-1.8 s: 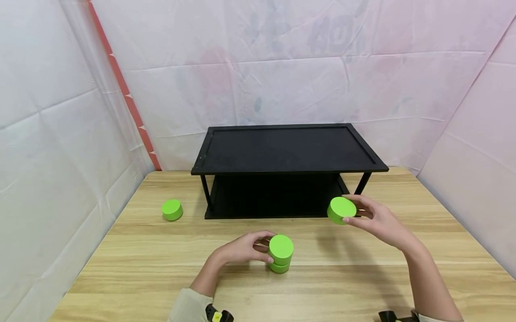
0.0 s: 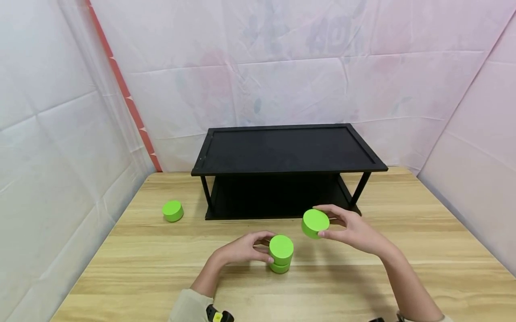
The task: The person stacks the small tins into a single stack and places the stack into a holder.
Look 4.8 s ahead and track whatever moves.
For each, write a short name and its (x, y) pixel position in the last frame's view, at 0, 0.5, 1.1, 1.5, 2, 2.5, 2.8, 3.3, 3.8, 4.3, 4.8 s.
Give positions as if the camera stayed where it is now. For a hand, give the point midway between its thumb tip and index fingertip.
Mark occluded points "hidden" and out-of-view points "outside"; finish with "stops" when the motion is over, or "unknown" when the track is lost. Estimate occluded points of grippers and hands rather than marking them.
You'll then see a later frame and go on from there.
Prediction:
small round green tin: (315, 224) (307, 228) (297, 233) (291, 237) (287, 238) (283, 240) stops
right hand: (322, 224) (313, 228) (303, 234) (297, 237) unknown

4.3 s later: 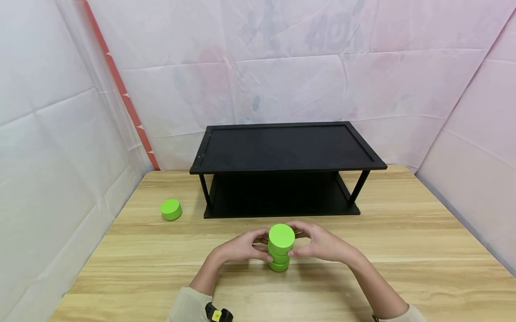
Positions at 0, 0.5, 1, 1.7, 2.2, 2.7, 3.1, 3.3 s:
left hand: (281, 251) (281, 250) (281, 251) (279, 251) (276, 248) (265, 236) (255, 231) (251, 229)

